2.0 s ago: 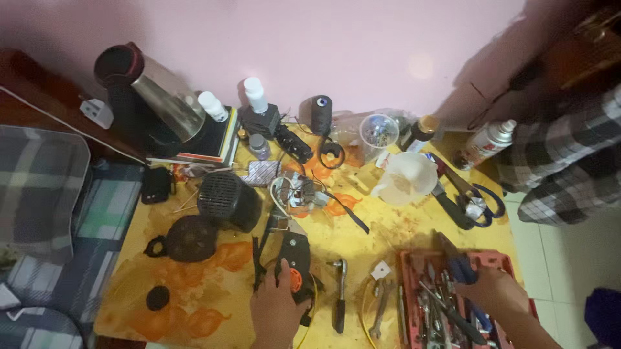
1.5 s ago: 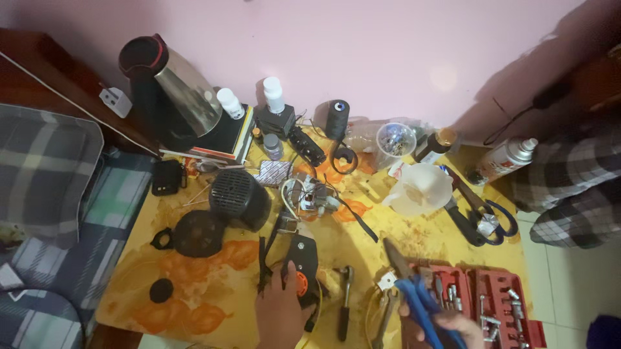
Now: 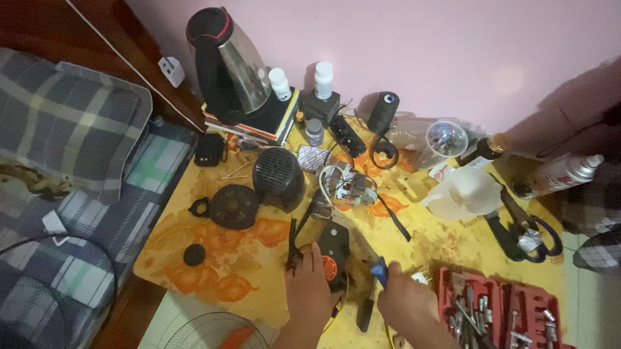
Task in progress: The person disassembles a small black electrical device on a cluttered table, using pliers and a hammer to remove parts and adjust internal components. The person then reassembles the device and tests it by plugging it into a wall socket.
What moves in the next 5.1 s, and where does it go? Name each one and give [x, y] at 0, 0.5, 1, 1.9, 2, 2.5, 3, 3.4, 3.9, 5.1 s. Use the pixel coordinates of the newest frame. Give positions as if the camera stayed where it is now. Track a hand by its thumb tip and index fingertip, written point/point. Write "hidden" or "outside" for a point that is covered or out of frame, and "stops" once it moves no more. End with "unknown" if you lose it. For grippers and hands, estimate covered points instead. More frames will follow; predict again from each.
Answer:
blue-handled pliers: [378, 269] [363, 245] [359, 251] [360, 246] [354, 255] [356, 252] [357, 247] [356, 248] [363, 235] [358, 247]
right hand: [390, 293]/[395, 279] [373, 267]/[378, 233] [372, 273]/[381, 248] [376, 267]/[380, 243] [370, 281]/[377, 258] [372, 278]/[377, 255] [372, 272]/[379, 241] [369, 275]/[373, 241] [382, 250]/[372, 224] [375, 268]/[374, 238]

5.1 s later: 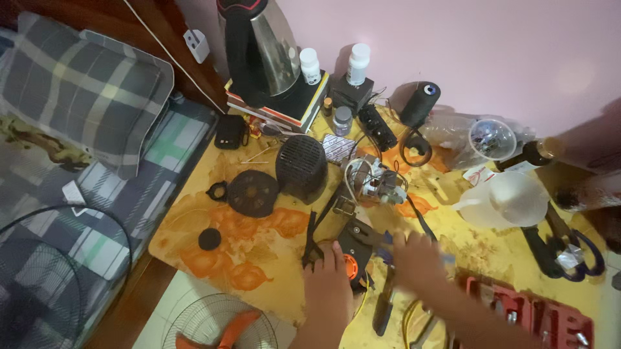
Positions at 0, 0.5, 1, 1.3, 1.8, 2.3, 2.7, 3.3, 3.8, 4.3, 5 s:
blue-handled pliers: [385, 246] [383, 251] [382, 254] [391, 230] [389, 232] [388, 244] [384, 246] [387, 243] [389, 231] [463, 300] [493, 316]
black fan housing with orange dial: [353, 255] [355, 256] [355, 254] [356, 254] [354, 252] [356, 255] [355, 252] [355, 253] [355, 255] [353, 254] [349, 271]
left hand: [364, 295]/[333, 241] [365, 297]/[334, 244] [363, 296]/[335, 243] [365, 297]/[333, 242] [363, 293]/[333, 239] [362, 297]/[333, 242] [362, 294]/[334, 240] [363, 294]/[333, 242] [363, 294]/[333, 240] [362, 293]/[333, 240] [320, 241]/[305, 192]
right hand: [403, 271]/[404, 239] [394, 282]/[403, 247] [398, 289]/[407, 253] [416, 246]/[404, 218] [414, 250]/[404, 218] [401, 269]/[402, 238] [399, 281]/[405, 243] [406, 265]/[405, 235] [416, 245]/[400, 214] [447, 299]/[469, 287] [470, 290]/[482, 280]

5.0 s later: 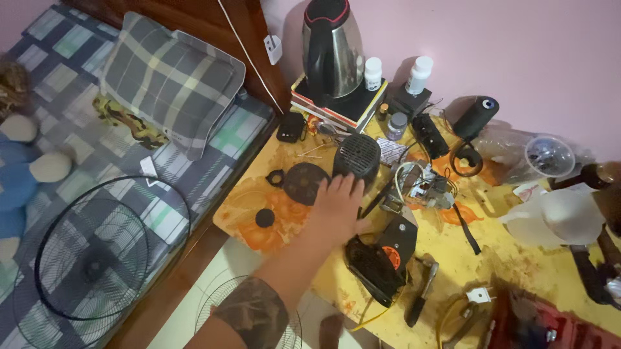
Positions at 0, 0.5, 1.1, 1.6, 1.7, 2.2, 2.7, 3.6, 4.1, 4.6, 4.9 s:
left hand: [368, 223]/[359, 179] [373, 297]/[385, 249] [377, 292]/[390, 256] [379, 292]/[391, 255] [379, 294]/[391, 255] [382, 297]/[393, 256] [381, 296]/[392, 258] [378, 289]/[390, 252] [378, 289]/[385, 249] [373, 272]/[388, 248] [379, 299]/[383, 262]
right hand: [505, 296]/[519, 289] [498, 306]/[502, 293] [394, 234]/[402, 226] [401, 228]/[406, 214] [401, 231]/[407, 215] [399, 228]/[411, 206] [404, 234]/[404, 220] [419, 250]/[419, 243] [439, 284]/[441, 279] [432, 276]/[430, 268] [419, 278]/[417, 279]

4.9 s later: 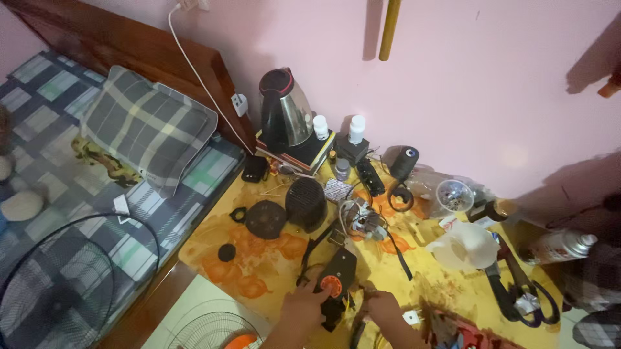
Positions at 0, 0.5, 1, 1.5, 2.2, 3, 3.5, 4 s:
black fan housing with orange dial: [336, 277] [337, 280] [338, 284] [338, 283] [345, 286] [343, 286] [343, 278] [342, 275]
left hand: [324, 324]/[330, 290] [317, 317]/[331, 290] [317, 308]/[330, 300] [314, 304]/[334, 294] [341, 314]/[342, 304] [336, 319]/[332, 294] [347, 301]/[328, 262] [347, 289]/[343, 250]
right hand: [366, 304]/[364, 306] [359, 309]/[364, 303] [376, 292]/[375, 287] [359, 278]/[364, 273] [357, 267]/[364, 274] [354, 267]/[367, 276] [363, 271]/[359, 268] [363, 286]/[361, 285]

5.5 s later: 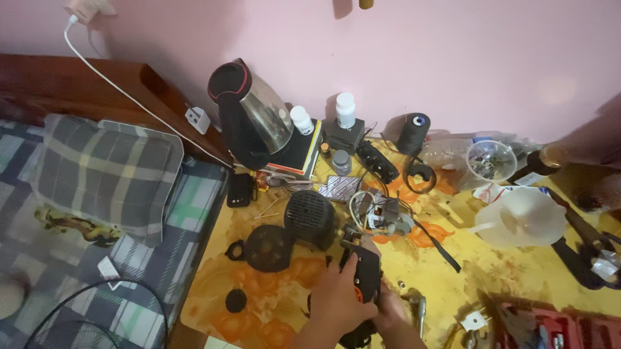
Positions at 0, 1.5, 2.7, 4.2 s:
black fan housing with orange dial: [363, 283] [362, 276] [364, 270] [364, 267]
left hand: [371, 313]/[351, 256] [374, 310]/[359, 259] [377, 301]/[360, 250] [373, 297]/[360, 248]
right hand: [378, 277]/[363, 271] [374, 273]/[360, 264] [366, 279]/[367, 272] [377, 284]/[379, 278]

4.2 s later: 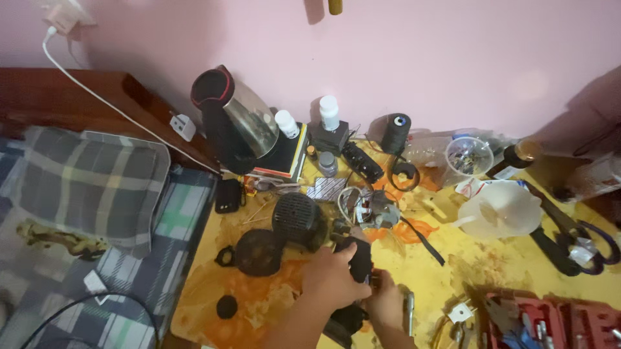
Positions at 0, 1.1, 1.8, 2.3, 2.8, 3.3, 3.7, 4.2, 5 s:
black fan housing with orange dial: [356, 266] [349, 277] [342, 281] [342, 269] [344, 270] [343, 274] stops
left hand: [364, 294]/[351, 247] [355, 316]/[349, 260] [346, 308]/[324, 256] [348, 298]/[327, 241] [345, 299]/[328, 247] [345, 308]/[324, 251] [346, 304]/[325, 249] [347, 307]/[328, 249] [347, 309]/[330, 250]
right hand: [371, 282]/[372, 276] [356, 240]/[352, 255] [366, 260]/[349, 266] [367, 265]/[348, 259] [367, 265]/[347, 264] [369, 269]/[354, 262] stops

